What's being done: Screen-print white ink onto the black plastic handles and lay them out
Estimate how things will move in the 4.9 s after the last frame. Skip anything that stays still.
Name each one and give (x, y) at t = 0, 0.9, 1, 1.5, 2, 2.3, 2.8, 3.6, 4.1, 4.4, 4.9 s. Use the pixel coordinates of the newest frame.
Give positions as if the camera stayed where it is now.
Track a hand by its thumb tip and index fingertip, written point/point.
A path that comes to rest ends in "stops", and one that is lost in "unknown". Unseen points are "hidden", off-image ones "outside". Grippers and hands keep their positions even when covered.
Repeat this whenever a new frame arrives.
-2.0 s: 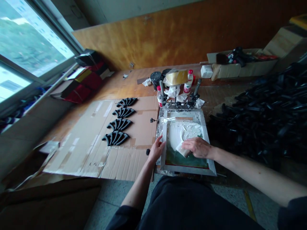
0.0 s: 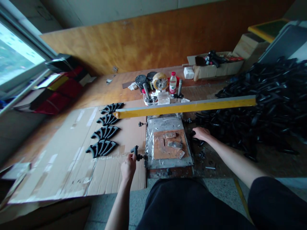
aluminium screen-printing frame: (177, 107) (185, 111) (185, 116) (176, 139) (176, 139) (176, 139) (185, 103) (179, 106) (179, 106) (180, 113) (175, 139)
small ink squeegee: (164, 98) (164, 98) (164, 98) (162, 126) (163, 143) (160, 127) (158, 100) (158, 100) (158, 100) (158, 100) (161, 123)
black plastic handle: (193, 134) (169, 140) (169, 140) hidden hidden hidden (170, 139) hidden hidden hidden (123, 159)
black plastic handle: hidden hidden hidden hidden hidden hidden hidden (192, 133) (171, 136) (170, 140) hidden
left hand: (134, 155)/(135, 157) (131, 114)/(145, 117) (132, 117)/(145, 119) (154, 145)/(152, 139) (154, 145)/(152, 140) (154, 144)/(151, 138) (131, 113)/(144, 112) unknown
right hand: (193, 137)/(193, 133) (178, 139)/(171, 138) (180, 137)/(174, 135) (167, 129)/(166, 125) (174, 142)/(167, 143) (167, 132)/(161, 125) (179, 131)/(182, 131) (198, 137)/(190, 134) (177, 137)/(172, 135) (174, 143)/(168, 140) (173, 124)/(172, 115)

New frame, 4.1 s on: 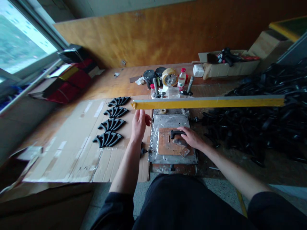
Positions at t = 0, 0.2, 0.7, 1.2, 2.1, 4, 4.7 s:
aluminium screen-printing frame: (194, 102) (193, 110) (181, 136) (180, 137) (195, 112) (183, 137) (180, 137)
small ink squeegee: (173, 93) (173, 93) (173, 118) (178, 141) (172, 99) (172, 99) (180, 142)
black plastic handle: (177, 134) (175, 137) hidden hidden (129, 155) stops
left hand: (144, 110)/(150, 115) (143, 106)/(156, 113) (160, 141)/(157, 134) (159, 141)/(158, 136) (142, 109)/(153, 109) (155, 137)/(157, 134) (160, 142)/(158, 138)
right hand: (184, 135)/(178, 132) (180, 141)/(173, 137) (181, 121)/(180, 112) (183, 140)/(178, 143) (190, 124)/(191, 124) (198, 122)/(197, 120) (184, 141)/(181, 144)

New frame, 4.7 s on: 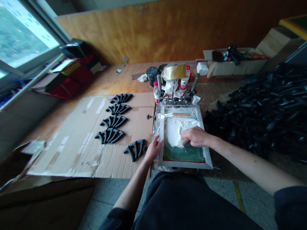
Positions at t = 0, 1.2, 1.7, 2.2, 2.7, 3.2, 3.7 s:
aluminium screen-printing frame: (182, 135) (202, 100) (202, 100) (202, 100) (189, 132) (182, 135) (183, 136)
small ink squeegee: (184, 141) (177, 90) (177, 90) (177, 90) (177, 90) (175, 133) (178, 142)
black plastic handle: hidden (178, 136) (123, 156) (124, 156) stops
black plastic handle: hidden hidden (207, 131) (178, 137) hidden hidden hidden
left hand: (162, 140)/(160, 136) (162, 119)/(169, 120) (126, 152)/(131, 157) (140, 128)/(141, 133) (153, 127)/(161, 128) (162, 140)/(159, 133) (162, 140)/(160, 134)
right hand: (187, 140)/(183, 143) (182, 136)/(183, 136) (209, 136)/(207, 136) (179, 136)/(175, 136) (201, 121)/(199, 120) (179, 135)/(175, 136) (185, 142)/(175, 142)

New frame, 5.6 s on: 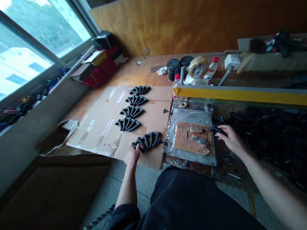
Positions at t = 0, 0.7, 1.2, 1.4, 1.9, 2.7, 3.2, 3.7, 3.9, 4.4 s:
aluminium screen-printing frame: (223, 95) (223, 95) (223, 95) (223, 95) (223, 95) (197, 135) (198, 136) (202, 137) (215, 131) (238, 100)
small ink squeegee: (201, 83) (201, 83) (201, 83) (201, 83) (201, 83) (195, 113) (201, 137) (198, 115) (201, 91) (201, 91)
black plastic handle: (157, 139) (154, 138) (136, 138) (131, 139) (130, 142) stops
black plastic handle: (151, 140) (150, 138) (132, 139) (127, 139) stops
black plastic handle: (146, 142) (144, 139) (126, 139) (122, 139) stops
black plastic handle: (141, 144) (139, 141) (121, 140) (116, 138) stops
black plastic handle: (136, 146) (134, 146) (116, 141) (111, 140) stops
black plastic handle: (218, 130) (194, 134) (194, 134) (194, 134) (189, 138) hidden hidden hidden hidden (190, 137)
roll of clear packing tape: (199, 68) (199, 68) (199, 68) (199, 68) (199, 68) (199, 68) (199, 68) (199, 63) (200, 61) (199, 68)
left hand: (139, 143)/(137, 149) (156, 145)/(150, 141) (134, 149)/(131, 142) (127, 148)/(125, 142) (144, 127)/(141, 121) (179, 135)/(175, 128) (178, 135)/(175, 130) (178, 132)/(176, 127) (171, 116)/(179, 119) (194, 131)/(197, 137)
right hand: (216, 133)/(216, 129) (161, 142)/(161, 142) (138, 157)/(138, 151) (138, 160)/(138, 156) (184, 145)/(180, 132) (198, 118)/(198, 108) (203, 137)/(197, 139) (199, 119)/(195, 108) (232, 100)/(229, 95) (197, 136)/(198, 138)

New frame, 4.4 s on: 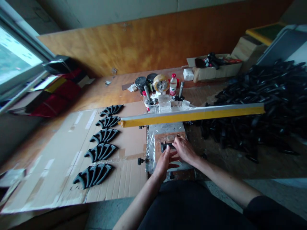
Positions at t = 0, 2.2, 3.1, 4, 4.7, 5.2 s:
black plastic handle: (167, 147) (164, 153) (163, 160) (163, 157) (164, 159) (163, 163)
white wiping tissue: (186, 103) (199, 107) (163, 153) (168, 149) (192, 127) hidden
left hand: (166, 142)/(172, 146) (168, 153)/(167, 156) (167, 163)/(163, 163) (167, 163)/(163, 164) (167, 163)/(163, 165) (163, 165)/(162, 167)
right hand: (173, 144)/(174, 146) (197, 106)/(195, 108) (166, 154)/(159, 152) (170, 156)/(162, 154) (194, 125)/(187, 122) unknown

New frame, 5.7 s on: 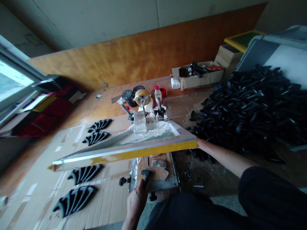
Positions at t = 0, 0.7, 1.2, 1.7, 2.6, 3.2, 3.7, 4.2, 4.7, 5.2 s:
aluminium screen-printing frame: (139, 142) (139, 142) (139, 142) (155, 158) (153, 162) (154, 162) (151, 165) (135, 140) (133, 143) (133, 143)
small ink squeegee: (140, 122) (140, 122) (140, 122) (140, 122) (144, 158) (151, 164) (141, 147) (137, 119) stops
black plastic handle: (146, 178) (167, 161) (152, 160) hidden hidden hidden hidden (154, 159) (124, 161) hidden
roll of clear packing tape: (142, 98) (142, 98) (142, 98) (138, 95) (133, 101) (133, 101) (136, 97) (138, 100) (142, 99) (142, 99)
left hand: (146, 184)/(145, 186) (170, 163)/(170, 159) (113, 152)/(117, 148) (111, 164)/(124, 159) (136, 169)/(136, 161) (136, 169)/(136, 162) (132, 170)/(132, 161) (97, 147)/(114, 141) (128, 164)/(132, 168) unknown

